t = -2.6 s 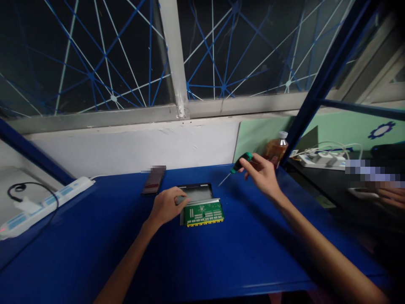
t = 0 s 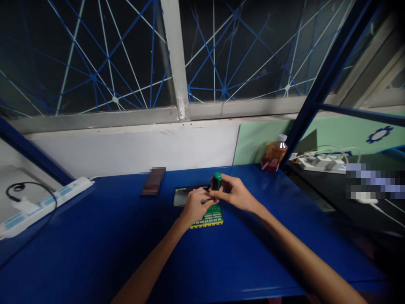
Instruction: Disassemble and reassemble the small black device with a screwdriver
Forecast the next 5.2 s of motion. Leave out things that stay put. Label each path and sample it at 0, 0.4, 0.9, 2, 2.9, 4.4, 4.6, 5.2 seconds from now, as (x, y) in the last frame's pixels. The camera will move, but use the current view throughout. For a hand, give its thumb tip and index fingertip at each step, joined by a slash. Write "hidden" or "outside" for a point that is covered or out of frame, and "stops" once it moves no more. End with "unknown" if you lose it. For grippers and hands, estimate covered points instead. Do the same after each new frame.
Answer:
green and black screwdriver: (216, 183) (218, 184) (218, 183) (218, 183) (219, 184) (219, 183) (221, 183) (225, 177)
right hand: (212, 194)/(213, 186) (211, 194)/(210, 184) (211, 192)/(210, 185) (211, 191)/(211, 188) (211, 190)/(210, 184) (212, 190)/(211, 186) (212, 190)/(211, 185) (218, 182)/(217, 177)

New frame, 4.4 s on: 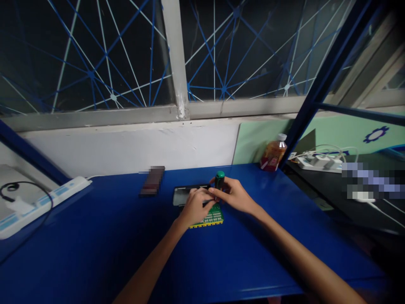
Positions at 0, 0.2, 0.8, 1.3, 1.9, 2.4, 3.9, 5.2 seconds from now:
green and black screwdriver: (219, 182) (221, 182) (225, 176) (245, 164) (236, 169) (208, 188) (203, 189) (205, 195)
left hand: (215, 201)/(220, 202) (217, 202)/(220, 202) (216, 201)/(218, 201) (231, 199)/(236, 198) (210, 197)/(214, 194) (206, 214)/(210, 214) (206, 215)/(207, 216) (205, 229)/(209, 207)
right hand: (212, 189)/(211, 185) (212, 189)/(211, 185) (219, 181)/(218, 176) (238, 166)/(239, 166) (228, 173)/(233, 179) (201, 201)/(208, 201) (191, 196)/(207, 197) (204, 205)/(201, 201)

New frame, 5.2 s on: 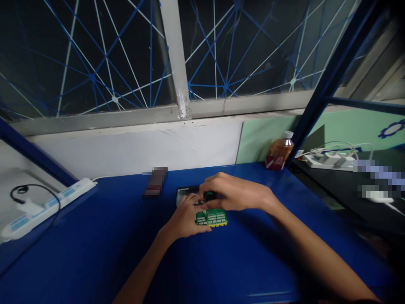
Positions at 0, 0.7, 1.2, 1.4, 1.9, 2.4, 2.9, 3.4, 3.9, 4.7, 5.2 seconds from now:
green and black screwdriver: (208, 197) (206, 191) (203, 191) (203, 189) (204, 189) (206, 189) (208, 189) (208, 190) (204, 187) stops
left hand: (209, 231)/(213, 208) (208, 223)/(209, 207) (205, 210)/(206, 207) (205, 207)/(207, 208) (206, 207)/(209, 208) (207, 209)/(208, 207) (209, 208)/(205, 208) (207, 206)/(201, 209) (205, 206)/(205, 208) (206, 208)/(207, 208) (206, 209)/(207, 210)
right hand: (207, 207)/(204, 203) (202, 196)/(197, 185) (199, 196)/(195, 185) (196, 198)/(198, 186) (203, 194)/(201, 188) (200, 195)/(200, 187) (196, 198)/(200, 186) (197, 200)/(199, 186) (197, 198)/(197, 187) (197, 196)/(196, 184) (199, 197)/(195, 183)

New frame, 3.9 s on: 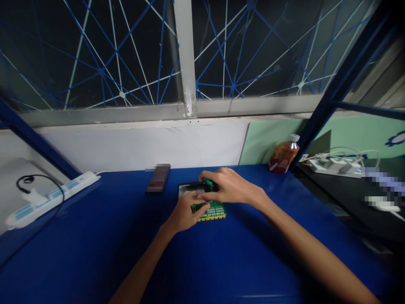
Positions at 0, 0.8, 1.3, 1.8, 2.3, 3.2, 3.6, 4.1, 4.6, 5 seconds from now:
right hand: (202, 196)/(202, 185) (202, 195)/(201, 182) (204, 195)/(200, 181) (204, 195)/(199, 184) (207, 195)/(199, 185) (201, 193)/(199, 178) (205, 189)/(199, 176) (206, 191)/(198, 176) (212, 192)/(199, 186) (204, 194)/(200, 191)

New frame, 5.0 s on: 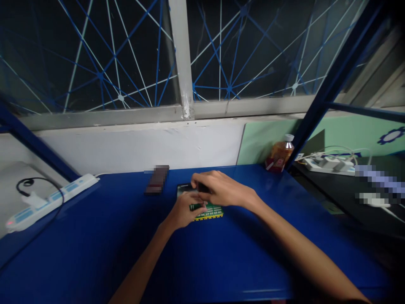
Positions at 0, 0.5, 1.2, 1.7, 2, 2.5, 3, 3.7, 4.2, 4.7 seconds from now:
green and black screwdriver: (202, 188) (204, 187) (204, 187) (204, 185) (205, 184) (209, 176) (214, 174) (224, 163) (244, 147) (222, 154)
left hand: (207, 208)/(207, 208) (208, 209)/(207, 209) (208, 208)/(209, 209) (208, 207)/(209, 209) (207, 207)/(209, 209) (206, 207)/(207, 207) (210, 206)/(208, 207) (212, 203)/(213, 204) (243, 205)/(242, 203) (200, 191)/(202, 194)
right hand: (201, 194)/(197, 191) (205, 190)/(199, 189) (206, 191)/(198, 187) (203, 193)/(193, 181) (203, 191)/(192, 178) (207, 182)/(198, 169) (211, 180)/(203, 165) (220, 168)/(213, 153) (240, 149)/(238, 140) (217, 157)/(217, 144)

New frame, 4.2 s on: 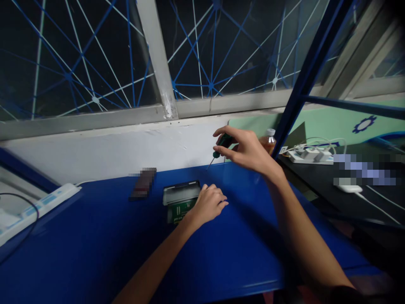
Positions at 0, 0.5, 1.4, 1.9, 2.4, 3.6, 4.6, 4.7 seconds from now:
green and black screwdriver: (220, 146) (199, 155) (170, 181) stops
left hand: (229, 203)/(228, 201) (184, 193)/(186, 196) (177, 198)/(180, 200) stops
right hand: (217, 148)/(214, 139) (193, 158)/(194, 145) (167, 185)/(166, 179) (168, 186)/(166, 181) (167, 188)/(164, 179) (165, 187)/(166, 179) (176, 186)/(166, 175) (173, 188)/(165, 175)

